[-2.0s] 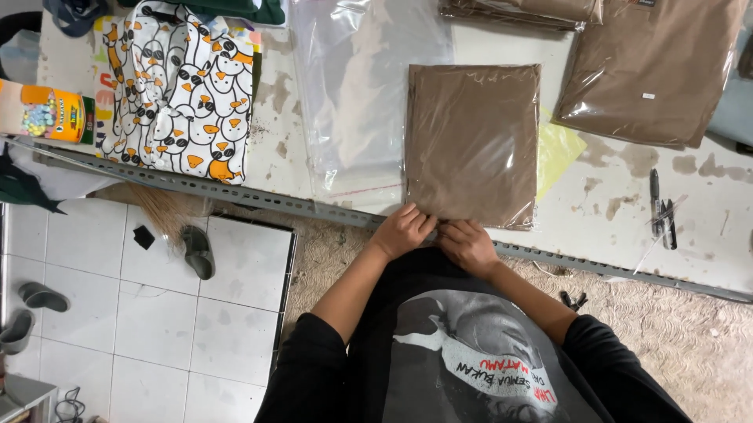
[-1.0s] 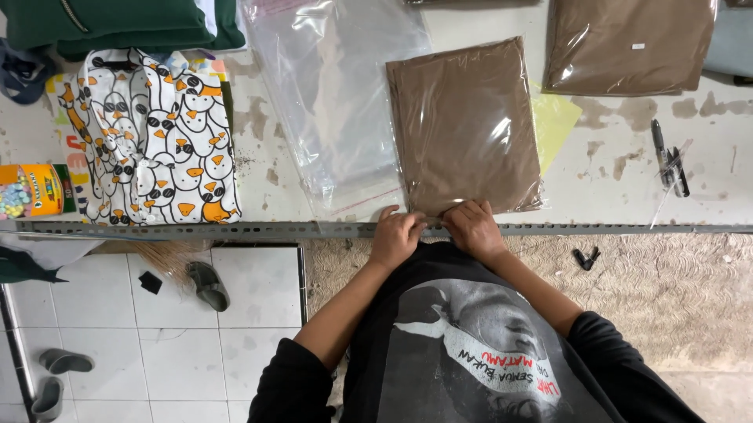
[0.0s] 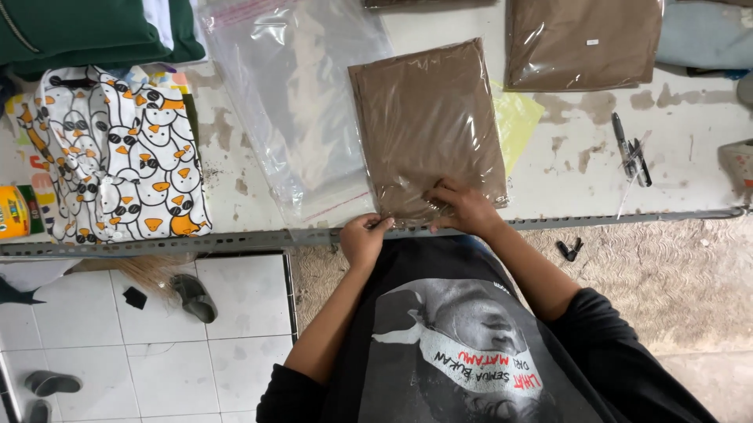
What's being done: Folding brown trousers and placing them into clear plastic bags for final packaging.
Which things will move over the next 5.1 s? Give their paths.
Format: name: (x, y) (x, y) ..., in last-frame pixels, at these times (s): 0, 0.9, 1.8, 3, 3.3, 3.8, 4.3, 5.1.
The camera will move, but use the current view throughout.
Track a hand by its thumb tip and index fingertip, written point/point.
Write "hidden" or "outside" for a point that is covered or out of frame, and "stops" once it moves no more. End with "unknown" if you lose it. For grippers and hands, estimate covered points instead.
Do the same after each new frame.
brown trousers in clear plastic bag: (428, 132) (428, 132) (438, 141) (441, 149) (477, 147) (479, 157) (475, 159) (475, 162)
left hand: (393, 222)/(381, 219) (390, 221)/(376, 218) (479, 214)/(465, 211) (469, 184)/(442, 175) (422, 179)/(357, 139) (431, 176)/(419, 147) (455, 178)/(439, 144) (468, 129)/(460, 88)
right hand: (426, 231)/(428, 198) (436, 216)/(465, 172) (504, 185)/(506, 162) (491, 188)/(488, 171) (572, 146)/(575, 147) (540, 163)/(568, 131) (526, 166)/(547, 131) (525, 129)/(543, 93)

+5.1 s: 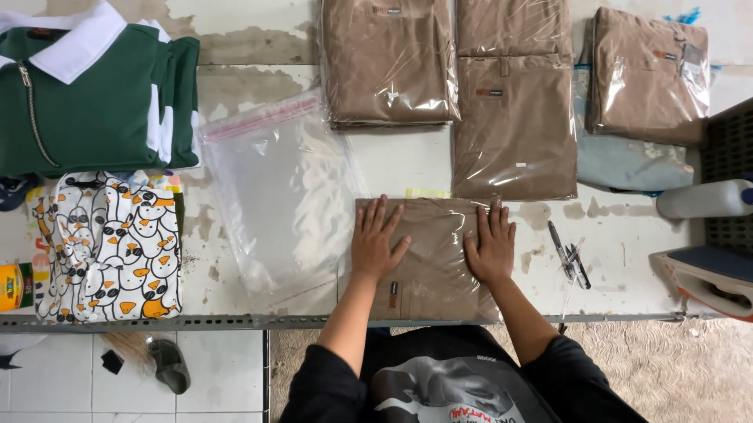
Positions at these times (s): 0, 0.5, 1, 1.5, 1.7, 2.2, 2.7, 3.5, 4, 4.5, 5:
brown trousers in clear plastic bag: (428, 258) (428, 261) (427, 261) (429, 257) (432, 249) (429, 254) (332, 226) (309, 235) stops
yellow label sheet: (427, 193) (427, 193) (427, 193) (427, 193) (427, 193) (427, 193) (427, 193) (427, 193) (444, 269) (439, 273) (434, 274)
black pen: (560, 249) (560, 249) (560, 249) (560, 249) (560, 249) (560, 249) (560, 249) (545, 244) (489, 279) (478, 264) (490, 273)
left hand: (410, 237)/(402, 203) (409, 233)/(401, 199) (404, 238)/(399, 199) (388, 305)/(377, 275) (387, 304)/(376, 271) (367, 283)/(361, 274) (276, 214)/(244, 189) (420, 304)/(424, 275) (424, 299)/(428, 265) (421, 303)/(435, 257) (422, 311)/(437, 252)
right hand: (465, 236)/(479, 206) (464, 232)/(479, 202) (467, 231)/(479, 202) (465, 292)/(474, 261) (464, 289)/(473, 259) (488, 264)/(515, 262) (415, 301)/(418, 297) (540, 262)/(540, 242) (503, 268)/(483, 253) (457, 254)/(460, 252) (490, 258)/(471, 251)

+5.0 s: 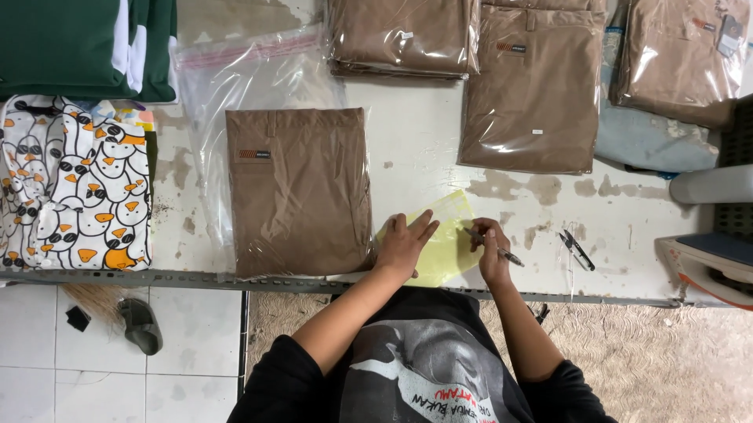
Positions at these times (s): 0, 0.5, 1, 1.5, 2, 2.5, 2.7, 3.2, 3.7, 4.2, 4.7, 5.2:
black pen: (492, 244) (473, 235) (471, 234) (470, 236) (474, 237) (470, 239) (471, 238) (471, 238) (481, 232) (509, 212) (508, 221) (508, 221)
right hand: (494, 228)/(474, 221) (446, 225)/(451, 220) (445, 223)/(448, 221) (446, 223)/(449, 223) (450, 224)/(453, 224) (446, 223)/(451, 225) (446, 222)/(450, 224) (447, 222)/(451, 223) (456, 218)/(455, 226) (491, 218)/(508, 203) (439, 225)/(443, 222) (447, 222)/(448, 222)

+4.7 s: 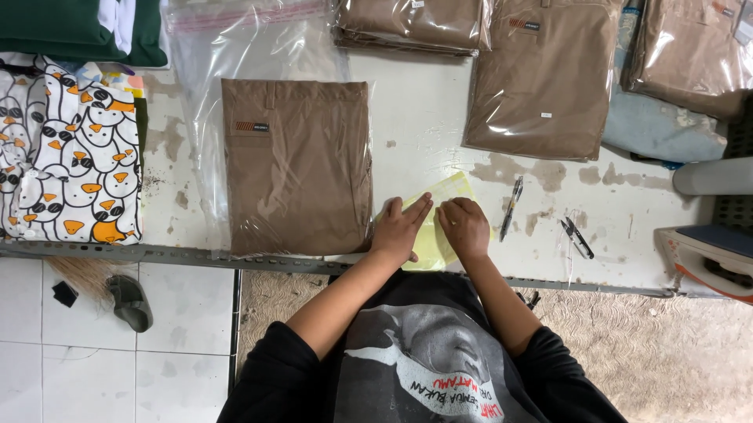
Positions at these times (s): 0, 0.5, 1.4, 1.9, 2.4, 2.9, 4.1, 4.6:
brown trousers in clear plastic bag: (298, 167) (298, 167) (298, 167) (298, 167) (298, 167) (298, 167) (278, 193) (537, 120)
small white size sticker: hidden hidden (420, 235) (373, 245) (324, 224) (317, 222) (319, 256) (547, 190)
left hand: (416, 264)/(430, 199) (420, 269)/(430, 201) (418, 242)/(428, 234) (374, 250)/(378, 250) (300, 232)/(305, 233) (276, 239)/(280, 226) (224, 247)/(213, 211) (483, 153)/(465, 121)
right hand: (440, 209)/(444, 205) (448, 205)/(449, 205) (425, 237)/(423, 230) (379, 246)/(379, 241) (328, 223)/(330, 224) (318, 225)/(331, 223) (358, 225)/(368, 250) (596, 170)/(598, 202)

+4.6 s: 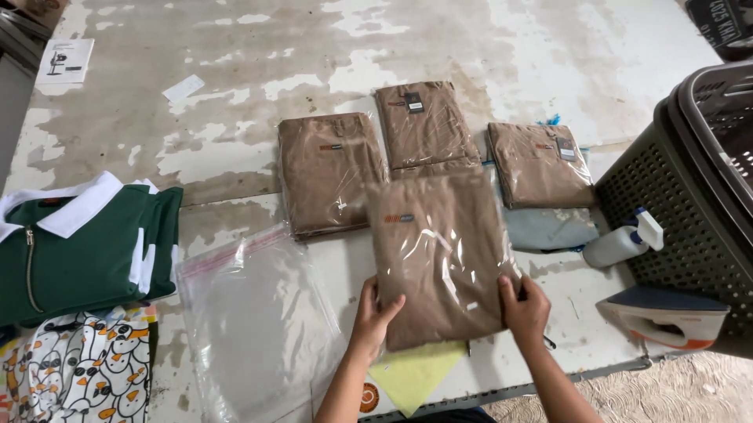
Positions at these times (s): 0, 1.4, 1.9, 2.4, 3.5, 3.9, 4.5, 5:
brown trousers in clear plastic bag: (441, 258) (449, 210) stops
small white size sticker: (471, 307) hidden hidden (471, 239) stops
left hand: (401, 297)/(388, 276) (596, 406)/(599, 404) unknown
right hand: (504, 279)/(519, 303) (505, 347)/(504, 332) (521, 408)/(518, 402) (680, 403)/(669, 399) (691, 225)/(726, 184) outside outside outside

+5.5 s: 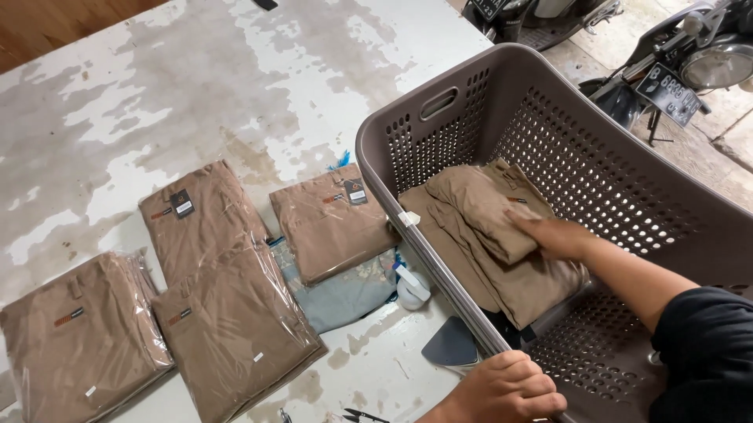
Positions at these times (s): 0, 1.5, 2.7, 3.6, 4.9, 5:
unbagged brown trousers: (494, 233) outside outside outside outside outside
left hand: (553, 396)/(557, 403) outside outside outside outside outside
right hand: (535, 248)/(506, 216) outside outside outside/(254, 405) outside outside

